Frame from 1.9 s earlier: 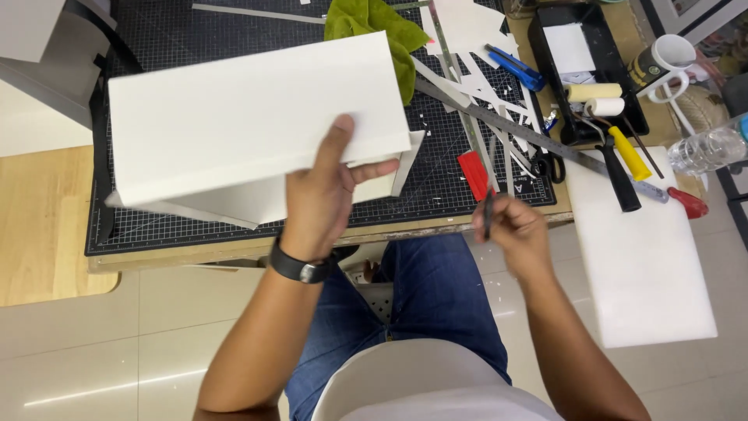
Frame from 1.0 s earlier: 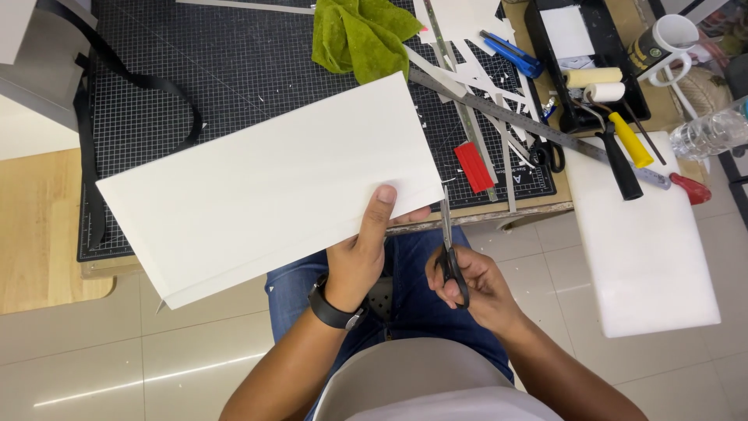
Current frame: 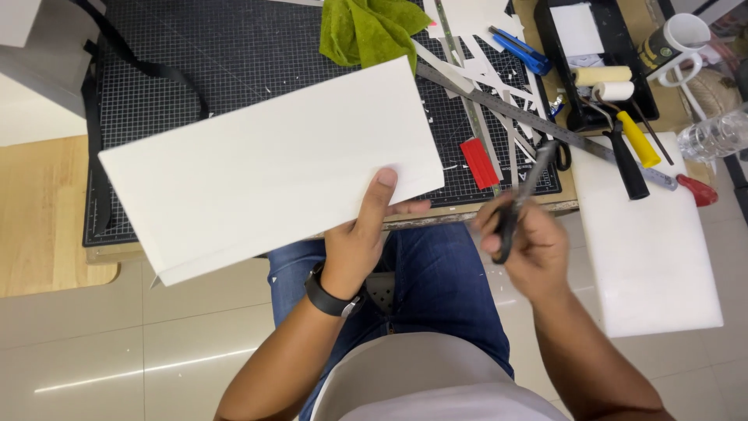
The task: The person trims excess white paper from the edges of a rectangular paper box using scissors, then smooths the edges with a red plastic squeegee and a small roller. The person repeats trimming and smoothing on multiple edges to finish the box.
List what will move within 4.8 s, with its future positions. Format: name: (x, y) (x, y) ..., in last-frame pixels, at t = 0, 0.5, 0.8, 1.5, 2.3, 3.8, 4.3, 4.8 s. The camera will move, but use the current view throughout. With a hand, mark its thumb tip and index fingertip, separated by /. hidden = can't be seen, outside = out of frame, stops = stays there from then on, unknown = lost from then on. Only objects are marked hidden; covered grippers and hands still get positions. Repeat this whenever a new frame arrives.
white rectangular paper box: (271, 171) (253, 130) (251, 131) (273, 136) (269, 140) (259, 135) stops
black-handled scissors: (519, 205) (396, 104) (419, 79) (299, 289) (294, 294) (296, 279) (289, 279) (300, 264)
left hand: (389, 167)/(410, 169) (350, 196)/(354, 157) (192, 215)/(135, 174) (222, 246)/(206, 216) (224, 258)/(214, 227) (210, 245)/(192, 217) stops
right hand: (479, 242)/(485, 236) (377, 146)/(378, 124) (391, 123)/(381, 85) (311, 334)/(321, 327) (307, 334)/(322, 340) (306, 324)/(317, 320) (300, 320)/(315, 324) (316, 303)/(331, 307)

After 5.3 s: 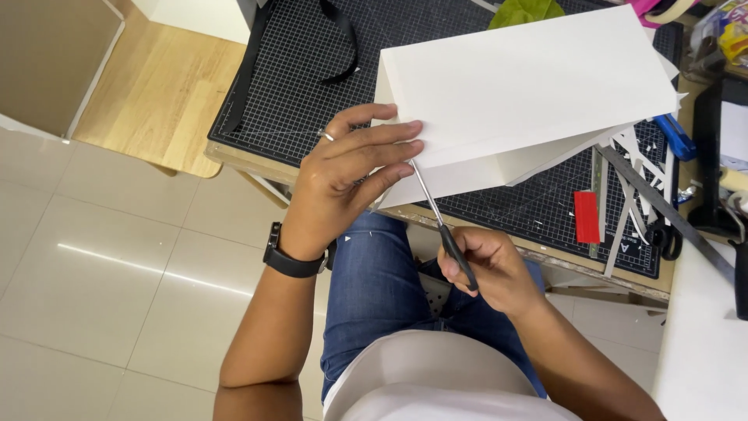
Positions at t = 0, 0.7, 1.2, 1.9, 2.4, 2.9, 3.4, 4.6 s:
white rectangular paper box: (524, 103) (516, 103) (529, 96) (461, 83) (429, 170) (483, 140) (475, 149) (480, 152)
black-handled scissors: (443, 227) (579, 125) (665, 154) (632, 221) stops
left hand: (410, 172)/(419, 149) (399, 160)/(403, 156) (458, 149)/(443, 98) (383, 88)/(354, 55) (479, 95)/(477, 78) (556, 166)/(578, 119) (585, 192)/(602, 151) (564, 86)/(581, 68)
right hand: (441, 264)/(452, 274) (530, 166)/(535, 170) (595, 172)/(594, 165) (631, 246)/(639, 242) (624, 225)/(626, 223) (564, 202)/(573, 189) (719, 222)/(732, 220) outside

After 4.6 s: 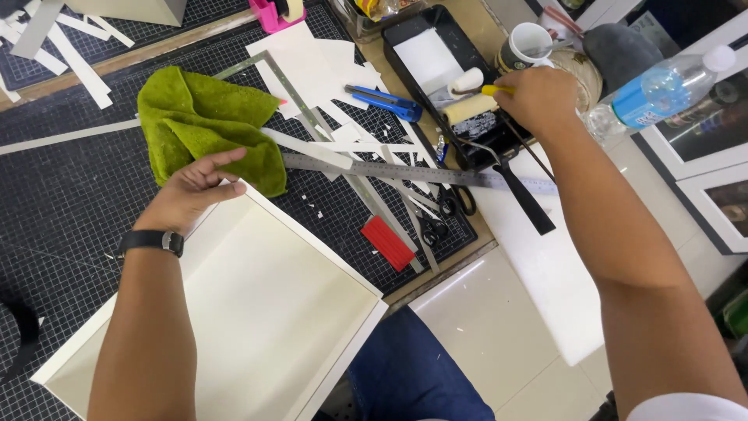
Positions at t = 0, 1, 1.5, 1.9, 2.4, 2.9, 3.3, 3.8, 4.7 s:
white rectangular paper box: (222, 327) (232, 342) (226, 342) (247, 331) (229, 338) (229, 338) (228, 340) (222, 340) (210, 363)
small white roller with yellow handle: (497, 90) (417, 123) (328, 262) (278, 216) (283, 203) (276, 192) (283, 188) (367, 283) (389, 306)
left hand: (243, 189)/(247, 153) (236, 182)/(240, 147) (184, 155)/(233, 151) (191, 144)/(237, 145) (160, 155)/(216, 146) (159, 154)/(215, 148) (156, 154)/(214, 147) (144, 160)/(215, 146) (160, 154)/(215, 127)
right hand: (498, 94)/(500, 88) (433, 140)/(429, 119) (359, 279)/(333, 256) (295, 233)/(295, 217) (300, 212)/(289, 195) (295, 200)/(284, 185) (300, 199)/(288, 183) (389, 302)/(372, 276) (417, 324)/(397, 296)

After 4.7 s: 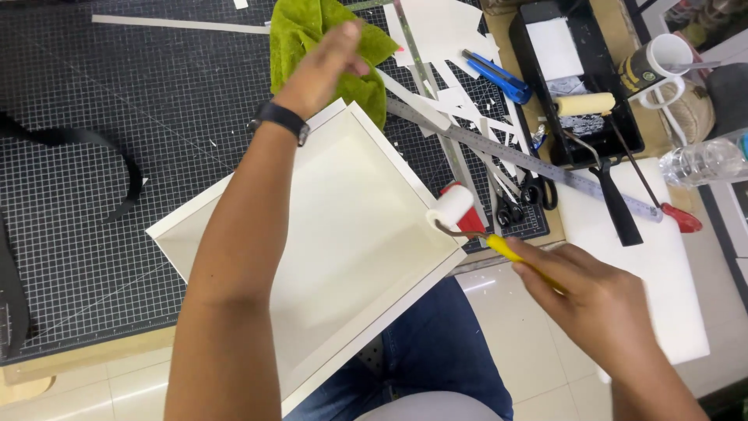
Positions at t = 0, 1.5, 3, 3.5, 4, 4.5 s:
white rectangular paper box: (307, 251) (317, 255) (321, 260) (324, 261) (345, 264) (291, 248)
small white roller with yellow handle: (497, 243) (494, 238) (541, 258) (529, 245) (608, 148) (615, 156)
left hand: (348, 35)/(368, 38) (467, 144)/(463, 122) (469, 152)/(461, 123) (465, 150)/(459, 115) (498, 315)/(505, 241) (337, 339)/(359, 269)
right hand: (518, 267)/(508, 236) (517, 261)/(508, 235) (557, 281)/(553, 254) (549, 259)/(544, 231) (614, 155)/(615, 142) (456, 208)/(474, 189)

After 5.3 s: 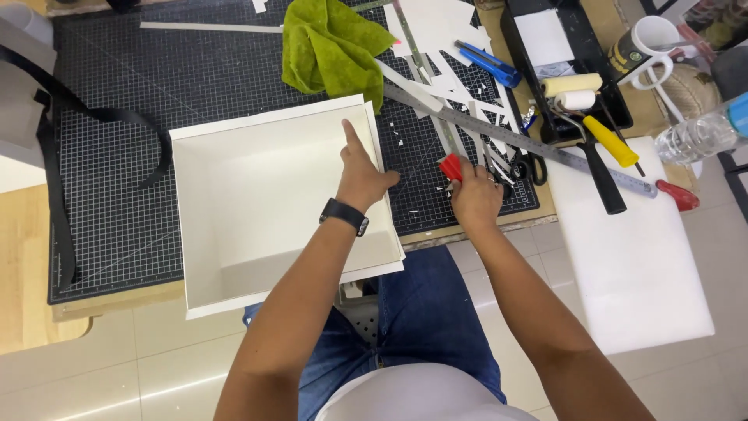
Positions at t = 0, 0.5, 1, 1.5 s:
red plastic squeegee: (451, 168) (414, 161) (369, 121) (398, 201)
left hand: (394, 178)/(341, 121) (392, 181)/(340, 142) (390, 175)/(342, 142) (398, 185)/(354, 146)
right hand: (456, 183)/(461, 161) (415, 169)/(416, 142) (378, 130)/(374, 107) (402, 211)/(406, 183)

